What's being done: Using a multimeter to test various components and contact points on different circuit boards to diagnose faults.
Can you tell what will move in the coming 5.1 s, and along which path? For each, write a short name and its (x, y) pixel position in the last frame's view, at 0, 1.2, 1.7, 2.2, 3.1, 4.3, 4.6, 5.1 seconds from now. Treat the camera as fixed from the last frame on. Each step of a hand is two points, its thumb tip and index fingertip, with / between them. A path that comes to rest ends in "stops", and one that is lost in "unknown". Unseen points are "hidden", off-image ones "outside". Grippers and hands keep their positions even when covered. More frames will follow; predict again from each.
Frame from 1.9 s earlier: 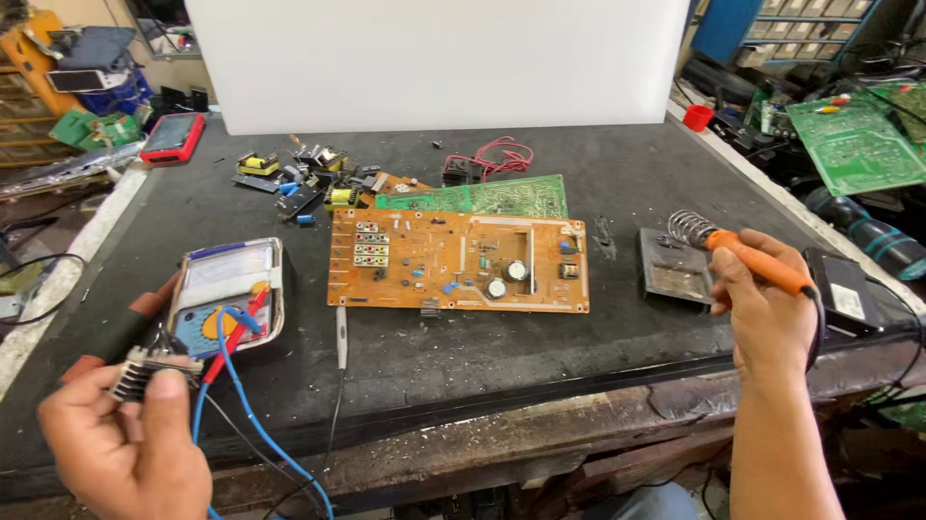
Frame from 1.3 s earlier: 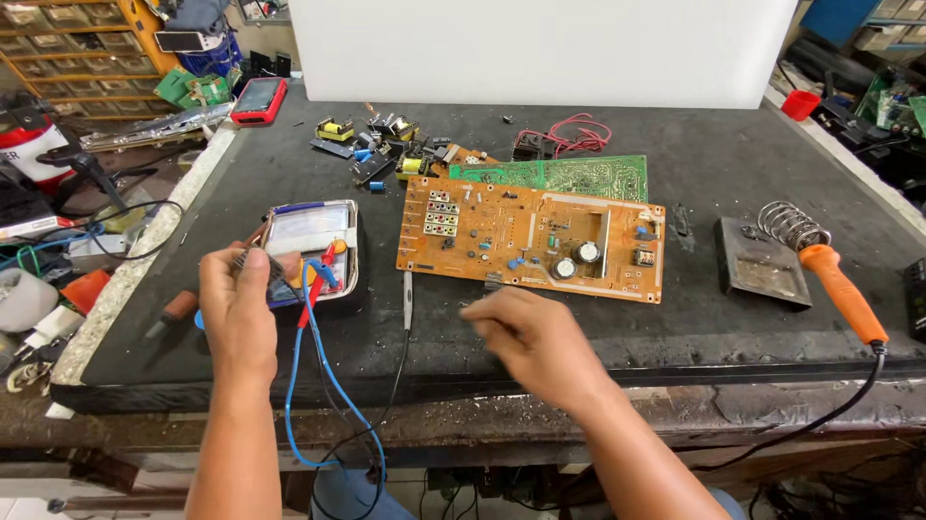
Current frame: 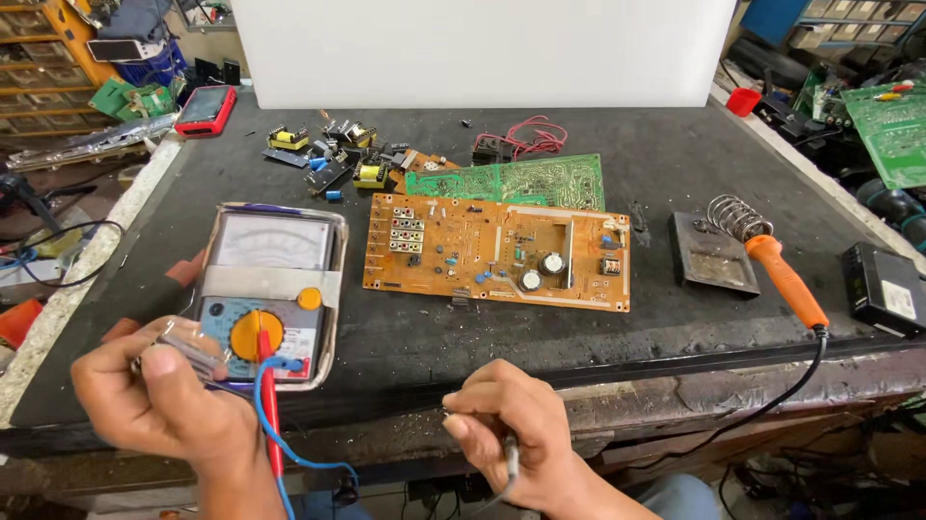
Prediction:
small black finned heatsink component: (185, 348) (386, 419) (465, 460) (374, 472) (292, 473) (440, 399) (584, 400) hidden
red test probe with blue lead: (269, 402) hidden hidden hidden hidden (668, 462) (834, 518) (774, 328)
gray test probe with black lead: (509, 454) hidden hidden hidden hidden (645, 394) (774, 441) (613, 253)
left hand: (153, 348)/(161, 355) (371, 430)/(379, 411) (449, 444)/(470, 445) (349, 461)/(373, 452) (261, 456)/(292, 456) (436, 388)/(445, 371) (631, 397)/(626, 378) (628, 241)/(631, 239)
right hand: (451, 420)/(449, 406) (566, 434)/(550, 429) (520, 483)/(518, 416) (596, 505)/outside outside (626, 394)/(614, 373) (733, 405)/(716, 370) (743, 271)/(681, 252)

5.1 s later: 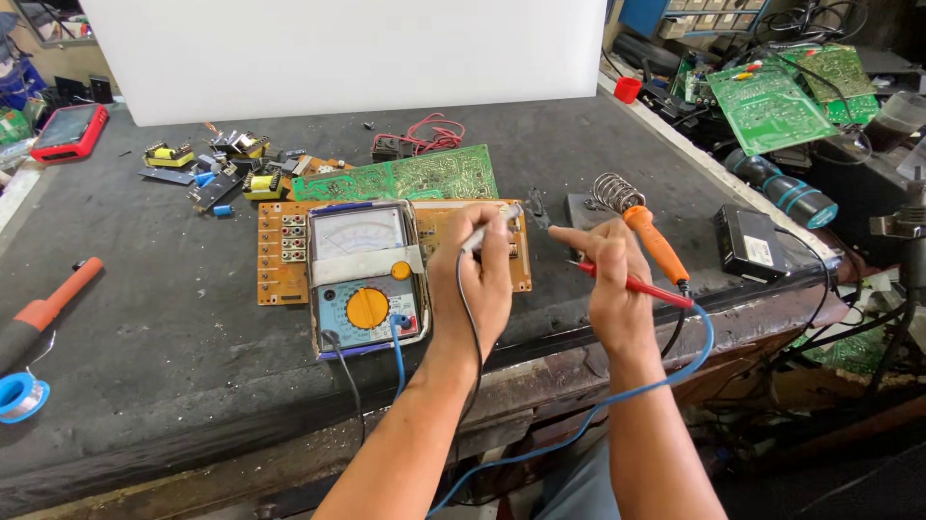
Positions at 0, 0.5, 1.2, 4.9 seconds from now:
red test probe with blue lead: (634, 285) (574, 244) (568, 248) (642, 507)
gray test probe with black lead: (485, 233) (496, 238) (492, 248) (601, 455)
left hand: (495, 219)/(501, 218) (503, 234)/(501, 232) (501, 235)/(500, 237) (381, 462)/(371, 403)
right hand: (604, 236)/(557, 227) (536, 233)/(546, 218) (530, 238)/(534, 228) outside/(574, 510)

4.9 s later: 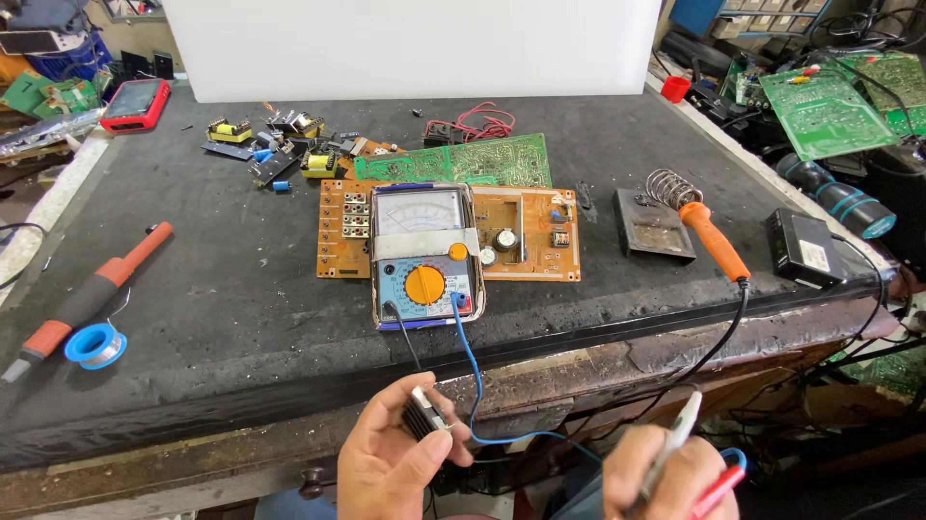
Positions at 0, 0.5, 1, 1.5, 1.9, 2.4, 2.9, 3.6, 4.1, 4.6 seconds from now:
small black finned heatsink component: (425, 415) (473, 415) (458, 389) (455, 396) (459, 397) (466, 396) (459, 397) (462, 375) (436, 315) (444, 326)
red test probe with blue lead: (715, 493) (566, 442) (552, 437) (552, 437) (553, 436) (551, 431) (546, 429) (560, 411) (531, 341) (539, 352)
gray test probe with black lead: (671, 441) (562, 403) (584, 410) (580, 404) (576, 398) (573, 394) (569, 394) (587, 373) (556, 307) (561, 316)
left hand: (442, 435)/(429, 379) (479, 445)/(475, 384) (446, 411)/(455, 360) (433, 399)/(458, 371) (441, 402)/(463, 375) (445, 403)/(467, 372) (440, 403)/(465, 371) (442, 393)/(455, 352) (412, 325)/(436, 290) (423, 339)/(441, 302)
right hand: outside/(642, 491) (534, 459)/(529, 428) (504, 431)/(511, 406) (505, 428)/(511, 410) (503, 427)/(510, 408) (502, 426)/(509, 409) (495, 426)/(503, 408) (504, 418)/(510, 397) (476, 337)/(486, 323) (485, 348)/(494, 333)

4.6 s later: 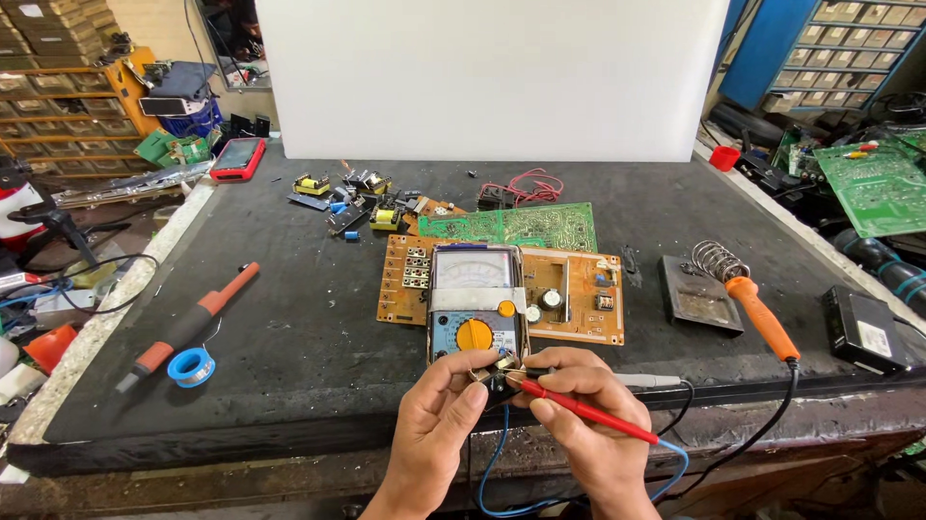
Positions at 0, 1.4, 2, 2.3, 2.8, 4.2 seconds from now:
left hand: (481, 387)/(497, 355) (508, 406)/(495, 365) (512, 409)/(499, 369) (508, 409)/(503, 370) (519, 392)/(502, 368) (515, 393)/(496, 368)
right hand: (535, 401)/(545, 388) (541, 403)/(553, 391) (539, 404)/(553, 395) (545, 404)/(557, 398) (556, 405)/(565, 390) (545, 393)/(557, 381)

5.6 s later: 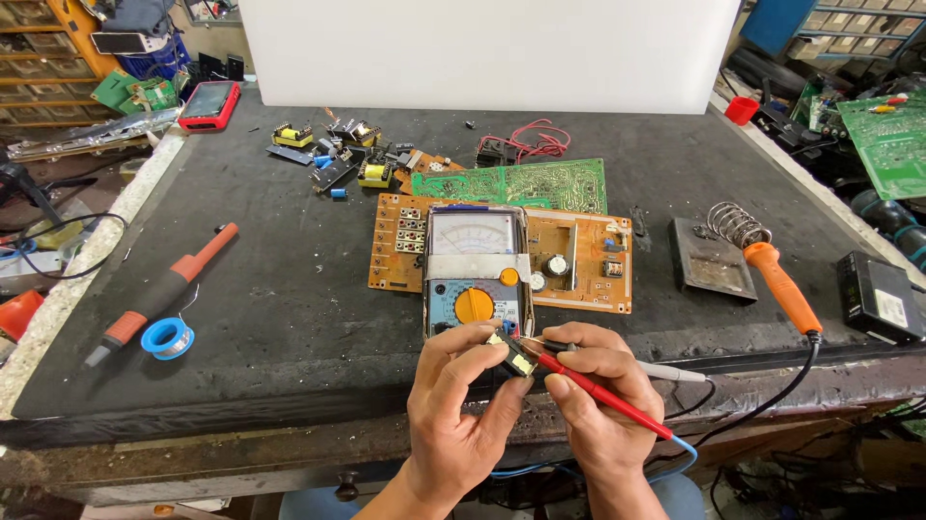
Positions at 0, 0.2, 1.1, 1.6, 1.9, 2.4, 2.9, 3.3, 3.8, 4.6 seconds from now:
red test probe with blue lead: (602, 394) (602, 395) (598, 399) (603, 394) (607, 403) (601, 402) (600, 399) (600, 400) (603, 407) (595, 412)
gray test probe with black lead: (629, 363) (629, 364) (631, 373) (634, 367) (639, 370) (640, 372) (639, 370) (638, 371) (644, 378) (644, 390)
left hand: (520, 378)/(501, 351) (519, 379)/(500, 351) (518, 379)/(498, 354) (521, 378)/(501, 353) (524, 377)/(504, 358) (531, 373)/(515, 369) stops

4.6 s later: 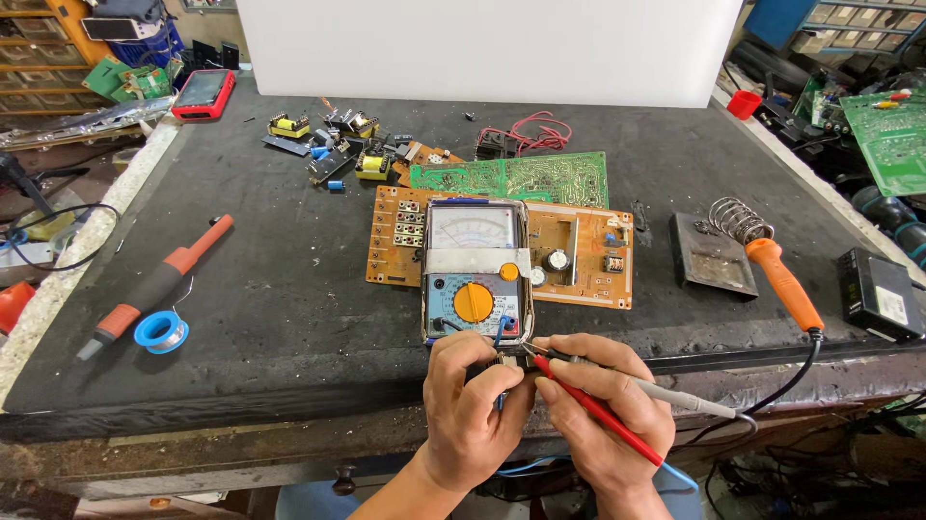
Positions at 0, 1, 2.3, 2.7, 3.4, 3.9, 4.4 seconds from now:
small black finned heatsink component: (514, 360) (503, 358) (487, 364) (491, 386) (493, 401) (326, 205) (344, 162)
red test probe with blue lead: (596, 409) (601, 397) (588, 399) (593, 407) (642, 400) (662, 390) (641, 384)
gray test probe with black lead: (647, 387) (627, 360) (611, 362) (614, 365) (656, 354) (686, 354) (662, 332)
left hand: (526, 367)/(514, 371) (494, 391)/(497, 348) (470, 368)/(497, 338) (477, 366)/(512, 365) (471, 382)/(504, 378) (337, 221)/(332, 187) (431, 260)/(409, 250)
right hand: (538, 382)/(554, 369) (548, 389)/(559, 371) (535, 393)/(543, 379) (536, 406)/(545, 389) (596, 406)/(601, 389) (618, 388)/(624, 370) (587, 379)/(596, 375)

